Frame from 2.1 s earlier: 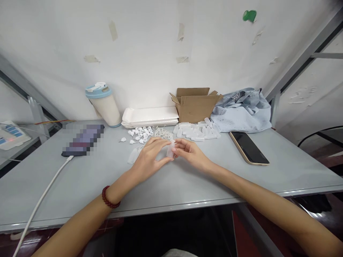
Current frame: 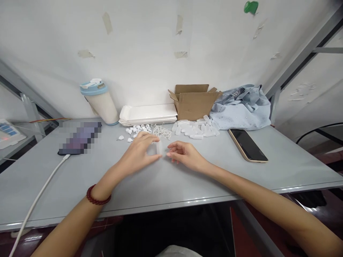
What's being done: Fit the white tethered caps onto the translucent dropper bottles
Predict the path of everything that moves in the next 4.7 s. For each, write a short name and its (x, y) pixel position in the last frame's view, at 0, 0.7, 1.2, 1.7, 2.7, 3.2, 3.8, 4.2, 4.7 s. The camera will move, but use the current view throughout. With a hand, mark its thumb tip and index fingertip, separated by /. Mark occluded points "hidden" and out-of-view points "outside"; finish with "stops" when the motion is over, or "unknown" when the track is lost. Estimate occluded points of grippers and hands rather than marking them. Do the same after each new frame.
translucent dropper bottle: (159, 148) (148, 153) (148, 153) (148, 153) (148, 153) (148, 153) hidden hidden hidden
white tethered cap: (160, 140) (152, 144) hidden hidden (153, 143) (153, 143) hidden hidden hidden
white tethered cap: hidden hidden hidden hidden hidden (173, 137) (171, 134) (168, 135) (163, 132)
left hand: (162, 154)/(162, 142) (150, 158)/(150, 147) (158, 153)/(156, 143) (159, 142)/(159, 139) unknown
right hand: (167, 155)/(168, 150) (171, 149)/(171, 145) (171, 149)/(168, 139) (169, 147)/(168, 139) (176, 137)/(174, 127) (174, 141)/(171, 139) (178, 135)/(171, 129) (171, 146)/(162, 134) (178, 134)/(180, 129)

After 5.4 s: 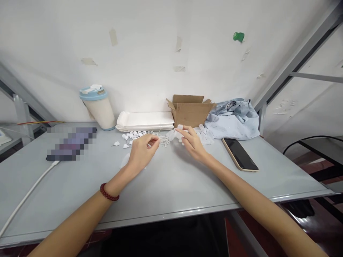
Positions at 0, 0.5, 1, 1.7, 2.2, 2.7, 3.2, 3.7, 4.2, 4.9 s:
translucent dropper bottle: (180, 132) (172, 145) (169, 148) (167, 148) (167, 148) (168, 152) (149, 157) (149, 160) (148, 164) (148, 164)
white tethered cap: (160, 140) (165, 141) (167, 142) (165, 142) (165, 141) (169, 145) (150, 149) stops
left hand: (159, 141)/(160, 143) (163, 142)/(164, 143) (164, 145)/(168, 144) (168, 145)/(164, 142) (164, 146)/(165, 141) (170, 157)/(172, 148) (153, 165)/(152, 153) (151, 168)/(152, 155) (159, 157)/(155, 150) (163, 146)/(164, 143)
right hand: (183, 138)/(174, 130) (171, 149)/(170, 144) (169, 153)/(170, 152) (169, 155)/(168, 143) (169, 153)/(167, 143) (168, 153)/(168, 148) (167, 155)/(166, 149) (167, 155)/(166, 149) (174, 148)/(168, 144) (170, 149)/(163, 143)

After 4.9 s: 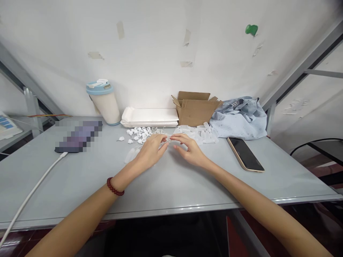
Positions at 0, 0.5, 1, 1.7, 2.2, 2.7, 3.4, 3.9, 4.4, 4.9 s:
translucent dropper bottle: hidden hidden hidden (185, 139) (179, 141) (178, 144) (175, 143) (177, 146) (176, 147) (163, 157)
white tethered cap: (168, 139) (166, 138) (159, 131) (157, 136) (165, 135) (171, 138) (173, 139) (175, 139) (174, 140) (166, 149)
left hand: (167, 143)/(169, 140) (167, 138)/(167, 140) (160, 130)/(160, 131) (157, 134)/(157, 136) (165, 136)/(165, 137) (169, 141)/(172, 141) (169, 143)/(175, 139) (170, 144)/(175, 141) (174, 152)/(179, 140) (160, 161)/(170, 152)
right hand: (174, 146)/(168, 140) (173, 151)/(165, 139) (174, 146)/(176, 138) (183, 139)/(178, 139) (176, 142)/(178, 139) (176, 146)/(176, 138) (175, 144)/(172, 139) (177, 141)/(173, 138) (176, 143)/(171, 141) (171, 150)/(169, 153)

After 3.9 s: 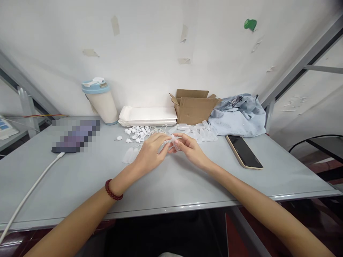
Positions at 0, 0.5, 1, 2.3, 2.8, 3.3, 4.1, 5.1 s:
translucent dropper bottle: (175, 144) (174, 146) (161, 156) (158, 158) stops
translucent dropper bottle: hidden hidden hidden hidden hidden (185, 134) (175, 142) (172, 143)
white tethered cap: (173, 138) (172, 138) (164, 147) hidden (159, 147) hidden hidden hidden
white tethered cap: hidden hidden hidden hidden (157, 130) (161, 135) (162, 136) (165, 138)
left hand: (168, 143)/(173, 139) (173, 150)/(177, 138) (159, 160)/(168, 150) (165, 144)/(166, 142) (156, 132)/(159, 129) (163, 138)/(160, 134) (161, 135)/(159, 131) (166, 140)/(164, 132)
right hand: (175, 140)/(171, 136) (174, 141)/(169, 139) (170, 149)/(167, 152) (185, 135)/(182, 131) (183, 136)/(181, 132) (184, 136)/(182, 136) (176, 146)/(174, 147) (177, 143)/(177, 144)

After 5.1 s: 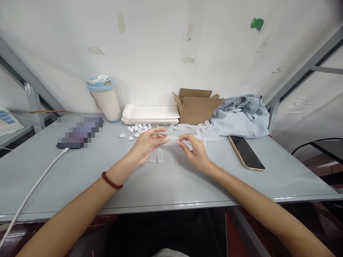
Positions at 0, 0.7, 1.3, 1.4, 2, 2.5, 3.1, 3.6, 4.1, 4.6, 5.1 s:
translucent dropper bottle: (174, 141) (173, 145) (172, 143) (174, 144) (166, 152) (164, 155) stops
white tethered cap: (167, 137) (168, 138) (167, 139) (172, 139) (166, 145) (164, 146) (164, 146) hidden hidden hidden hidden
left hand: (169, 139)/(167, 131) (174, 142)/(173, 130) (168, 140)/(168, 137) (174, 148)/(174, 141) (168, 158)/(168, 150) (164, 161)/(164, 148) (167, 161)/(165, 150) (169, 141)/(171, 141) (178, 146)/(172, 145) (179, 146)/(172, 147) (178, 140)/(171, 142)
right hand: (179, 142)/(179, 143) (173, 150)/(173, 138) (174, 146)/(174, 143) (174, 145)/(174, 144) (169, 152)/(168, 153) (167, 166)/(166, 152) (166, 163)/(167, 152) (190, 139)/(185, 137) (190, 140)/(186, 139) (187, 141)/(185, 142) (187, 137)/(182, 138)

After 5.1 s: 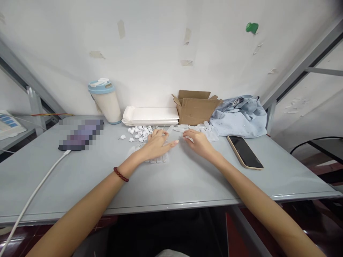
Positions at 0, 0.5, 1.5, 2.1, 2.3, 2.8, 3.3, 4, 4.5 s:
translucent dropper bottle: (188, 137) (187, 138) (183, 140) (179, 140) (179, 138) (179, 138) (176, 141) (176, 142) (177, 139)
white tethered cap: hidden (169, 137) (164, 132) (174, 156) (175, 155) (176, 154) (174, 138) stops
left hand: (178, 141)/(171, 143) (172, 139)/(172, 146) (162, 120)/(173, 131) (175, 141)/(176, 141) (177, 158)/(179, 154) (176, 156)/(177, 157) (176, 140)/(172, 140) (177, 142)/(176, 144) (176, 142)/(175, 140)
right hand: (186, 138)/(182, 138) (187, 138)/(183, 140) (186, 139)/(182, 140) (178, 144)/(176, 138) (179, 143)/(177, 137) (179, 142)/(179, 139) (174, 148)/(173, 138) (174, 148)/(175, 139) (177, 142)/(176, 139)

